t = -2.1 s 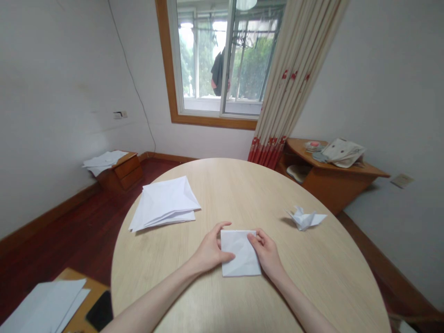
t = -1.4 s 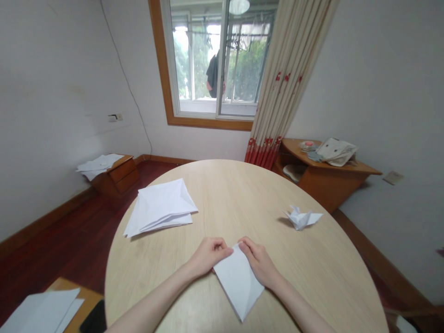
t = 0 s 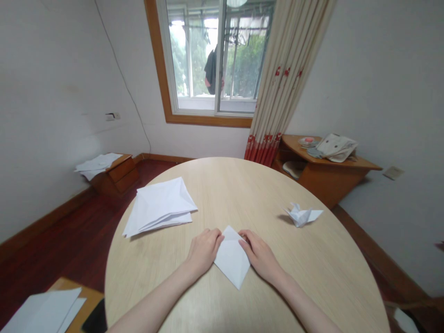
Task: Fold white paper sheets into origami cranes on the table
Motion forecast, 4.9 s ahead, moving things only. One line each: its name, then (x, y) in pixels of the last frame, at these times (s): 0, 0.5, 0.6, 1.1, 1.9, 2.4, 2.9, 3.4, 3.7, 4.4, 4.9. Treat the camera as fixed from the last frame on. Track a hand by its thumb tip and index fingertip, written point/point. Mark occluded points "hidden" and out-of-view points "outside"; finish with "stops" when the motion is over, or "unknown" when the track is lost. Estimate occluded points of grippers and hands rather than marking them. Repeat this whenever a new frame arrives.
left hand: (221, 236)/(220, 241) (222, 241)/(229, 240) (225, 246)/(232, 247) (225, 249)/(233, 247) (225, 246)/(230, 242) (233, 258)/(231, 241) (219, 249)/(230, 238) (223, 240)/(227, 225) (218, 240)/(227, 233) (224, 249)/(228, 246) (224, 251)/(229, 247)
right hand: (241, 240)/(237, 238) (240, 243)/(234, 235) (240, 243)/(234, 235) (239, 247)/(227, 240) (235, 283)/(229, 237) (235, 257)/(229, 239) (244, 253)/(229, 240) (243, 242)/(235, 231) (246, 241)/(235, 231) (240, 245)/(229, 237) (239, 250)/(229, 247)

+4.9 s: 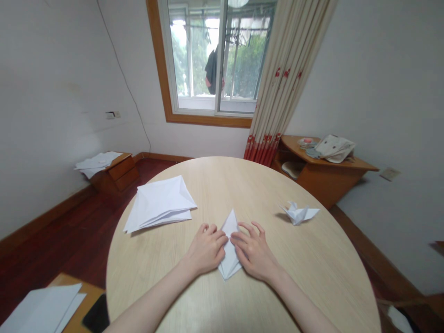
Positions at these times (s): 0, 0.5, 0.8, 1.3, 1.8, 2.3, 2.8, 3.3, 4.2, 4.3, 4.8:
left hand: (223, 247)/(228, 243) (224, 248)/(225, 246) (224, 248)/(223, 245) (223, 246)/(223, 242) (217, 240)/(228, 236) (223, 246)/(229, 247) (228, 247)/(224, 251) (229, 247)/(223, 250) (218, 244)/(218, 242) (218, 244)/(218, 242) (215, 243)/(210, 238)
right hand: (237, 246)/(227, 243) (238, 244)/(232, 250) (239, 243)/(235, 250) (239, 240)/(238, 248) (235, 255)/(239, 255) (238, 251)/(237, 255) (238, 247)/(239, 250) (238, 244)/(242, 250) (241, 250)/(232, 253) stops

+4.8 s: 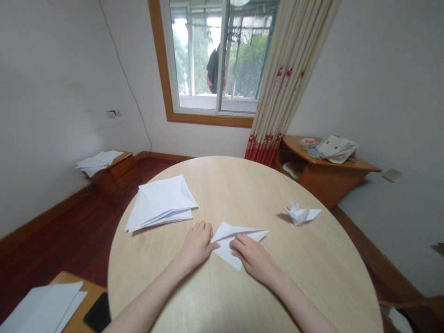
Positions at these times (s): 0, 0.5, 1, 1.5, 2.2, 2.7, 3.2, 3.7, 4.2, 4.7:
partly folded white origami paper: (231, 242) (231, 239) (233, 237) (232, 234) (229, 231) (230, 233) (229, 241) stops
left hand: (216, 243)/(211, 238) (213, 238)/(213, 232) (228, 253)/(236, 253) (234, 257)/(236, 246) (232, 254)/(235, 244) (231, 253)/(232, 252) (229, 250)/(229, 255) (225, 246)/(232, 238) (227, 248)/(232, 237) (230, 249)/(232, 235)
right hand: (235, 250)/(232, 252) (237, 248)/(232, 249) (243, 246)/(234, 249) (246, 245)/(237, 246) (248, 249)/(238, 245) (249, 244)/(239, 244) (242, 240)/(235, 235) (240, 242)/(230, 235) (238, 247)/(229, 235) (237, 247)/(229, 231)

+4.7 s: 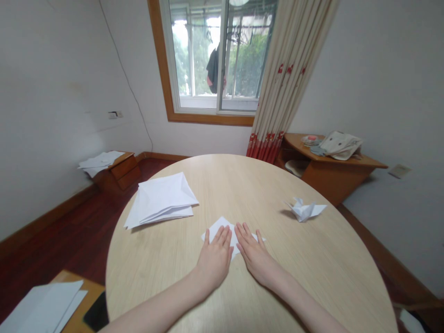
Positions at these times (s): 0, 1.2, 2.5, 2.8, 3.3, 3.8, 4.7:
left hand: (232, 247)/(233, 232) (228, 242)/(235, 231) (230, 247)/(232, 245) stops
right hand: (238, 245)/(230, 228) (239, 245)/(231, 225) (238, 242)/(238, 247) stops

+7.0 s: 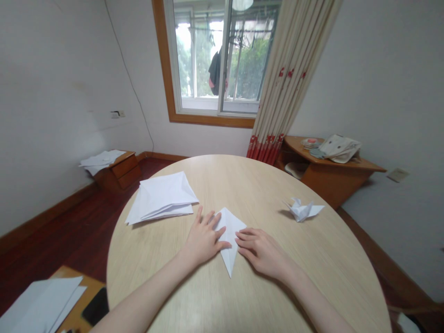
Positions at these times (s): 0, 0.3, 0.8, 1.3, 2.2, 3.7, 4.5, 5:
left hand: (232, 245)/(226, 230) (230, 245)/(227, 229) (222, 237)/(227, 231) (224, 236)/(232, 239) (230, 243)/(231, 241) (230, 241)/(230, 234) (225, 247)/(230, 236) (225, 249)/(231, 239)
right hand: (240, 248)/(230, 244) (246, 248)/(233, 250) (244, 250)/(232, 251) (243, 247)/(230, 241) (238, 240)/(233, 243) (236, 235)/(235, 236) (242, 237)/(237, 236) (241, 239)/(231, 238)

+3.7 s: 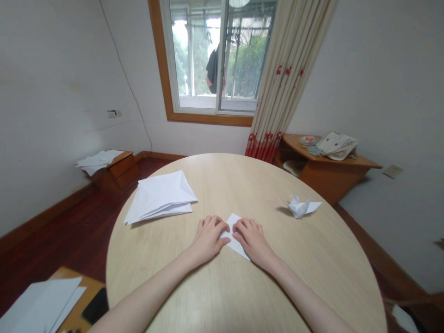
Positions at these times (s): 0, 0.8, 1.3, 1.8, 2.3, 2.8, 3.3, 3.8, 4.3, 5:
partly folded white origami paper: (234, 237) (235, 238) (234, 237) (233, 234) (234, 233) (233, 231) (231, 226) (233, 225) (235, 244) (232, 248)
left hand: (229, 238)/(230, 232) (225, 244)/(229, 234) (224, 247)/(230, 236) (213, 244)/(224, 240) (215, 239)/(223, 238) (220, 239)/(226, 238) (229, 234)/(227, 221) (230, 231)/(228, 232) (230, 230)/(224, 219) (224, 234)/(223, 223)
right hand: (235, 232)/(234, 234) (241, 235)/(236, 234) (240, 236)/(230, 236) (237, 243)/(225, 240) (228, 253)/(228, 241) (235, 242)/(231, 243) (242, 232)/(235, 234) (242, 230)/(238, 234) (243, 229)/(242, 234) (237, 234)/(239, 240)

